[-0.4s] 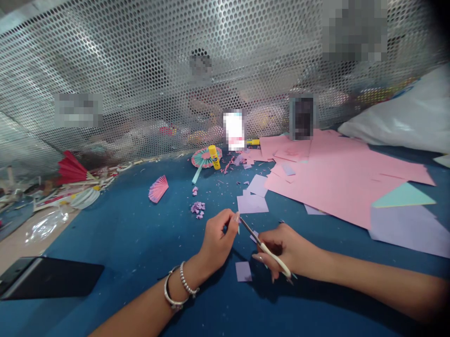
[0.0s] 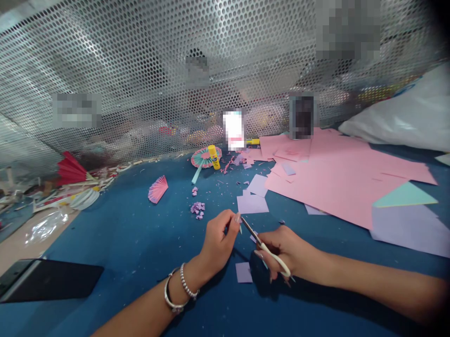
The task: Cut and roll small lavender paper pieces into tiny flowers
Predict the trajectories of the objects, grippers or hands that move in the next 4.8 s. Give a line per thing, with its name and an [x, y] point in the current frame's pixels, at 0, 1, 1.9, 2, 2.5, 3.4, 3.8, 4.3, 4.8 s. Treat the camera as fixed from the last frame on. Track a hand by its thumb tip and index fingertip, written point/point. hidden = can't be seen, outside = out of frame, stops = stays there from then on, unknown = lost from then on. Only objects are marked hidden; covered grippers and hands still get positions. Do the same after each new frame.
white-handled scissors: [262, 244] [274, 241] [273, 242] [272, 242] [272, 239] [273, 228] [272, 224] [266, 222] [266, 222]
small folded lavender paper piece: [238, 218] [244, 225] [243, 225] [243, 225] [242, 227] [238, 223] [237, 219] [251, 235] [255, 239]
left hand: [237, 216]/[237, 233] [242, 222]/[242, 236] [242, 224]/[242, 236] [242, 224]/[242, 236] [242, 224]/[242, 237] [237, 220]/[239, 234] [235, 217]/[238, 232] [247, 231]/[248, 241] [255, 235]/[257, 252]
right hand: [258, 264]/[268, 265] [278, 249]/[295, 249] [279, 250]/[293, 250] [279, 249]/[291, 249] [281, 239]/[286, 245] [274, 228]/[280, 234] [293, 237]/[261, 212] [254, 233]/[261, 253] [258, 244]/[265, 263]

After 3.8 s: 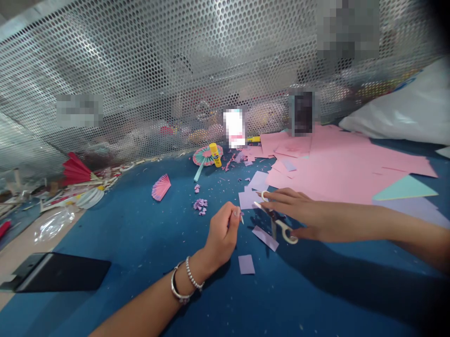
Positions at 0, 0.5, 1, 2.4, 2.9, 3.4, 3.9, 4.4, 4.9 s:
small folded lavender paper piece: [238, 213] [252, 227] [257, 231] [260, 235] [260, 236] [259, 236] [261, 232] [258, 233] [257, 230]
left hand: [237, 210]/[239, 225] [248, 223]/[250, 234] [256, 228]/[259, 243] [260, 227]/[258, 245] [259, 228]/[258, 245] [261, 229]/[261, 244] [262, 233]/[261, 244] [260, 234]/[261, 240] [257, 234]/[258, 233]
right hand: [294, 229]/[262, 205] [255, 225]/[262, 245] [259, 236]/[266, 254] [263, 230]/[270, 257] [263, 234]/[270, 259] [262, 233]/[267, 256] [261, 229]/[270, 254] [259, 233]/[274, 246] [258, 227]/[271, 242]

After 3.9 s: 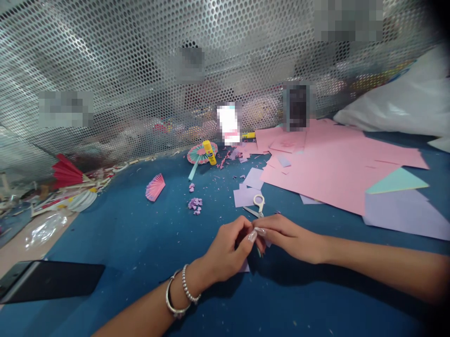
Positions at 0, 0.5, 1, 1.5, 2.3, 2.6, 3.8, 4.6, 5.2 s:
small folded lavender paper piece: [255, 231] [252, 232] [251, 228] [250, 226] [250, 226] [247, 221] [250, 216] [249, 213] [244, 213]
left hand: [255, 232]/[255, 243] [253, 233]/[254, 239] [250, 233]/[252, 231] [246, 225]/[249, 228] [248, 223]/[249, 233] [244, 216]/[247, 229] [247, 219]/[247, 222] [246, 217]/[247, 215] [242, 210]/[244, 211]
right hand: [254, 229]/[264, 253] [252, 232]/[268, 245] [252, 227]/[265, 240] [257, 225]/[255, 218] [256, 219]/[258, 226] [261, 232]/[250, 228] [256, 216]/[258, 214] [262, 205]/[261, 209] [264, 203]/[261, 209]

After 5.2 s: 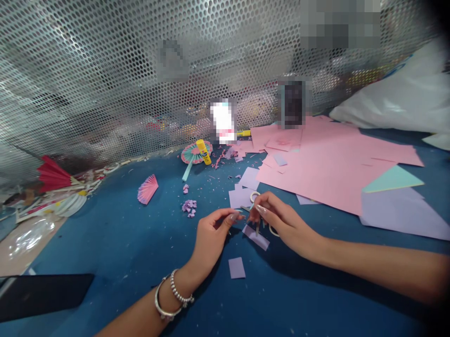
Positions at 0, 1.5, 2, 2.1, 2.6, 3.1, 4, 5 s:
small folded lavender paper piece: [239, 217] [240, 224] [241, 224] [242, 225] [245, 229] stops
left hand: [237, 214]/[239, 214] [240, 218]/[241, 217] [243, 220]/[243, 219] [243, 221]/[243, 220] [247, 229]/[248, 228] [251, 232]/[239, 206] stops
right hand: [259, 207]/[257, 213] [256, 210]/[255, 214] [257, 209]/[255, 215] [257, 210]/[255, 215] [255, 213]/[255, 216] [251, 216]/[249, 222] [251, 227]/[249, 230] [252, 229]/[248, 230]

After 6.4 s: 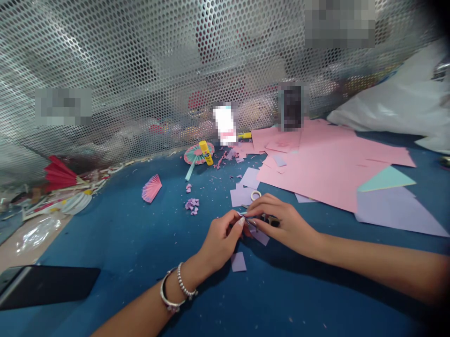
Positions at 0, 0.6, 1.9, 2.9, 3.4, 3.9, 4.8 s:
left hand: [244, 219]/[249, 231] [243, 219]/[248, 231] [245, 224]/[254, 238] [247, 222]/[256, 231] [244, 219]/[249, 233] [249, 224]/[252, 236] [246, 221]/[253, 232]

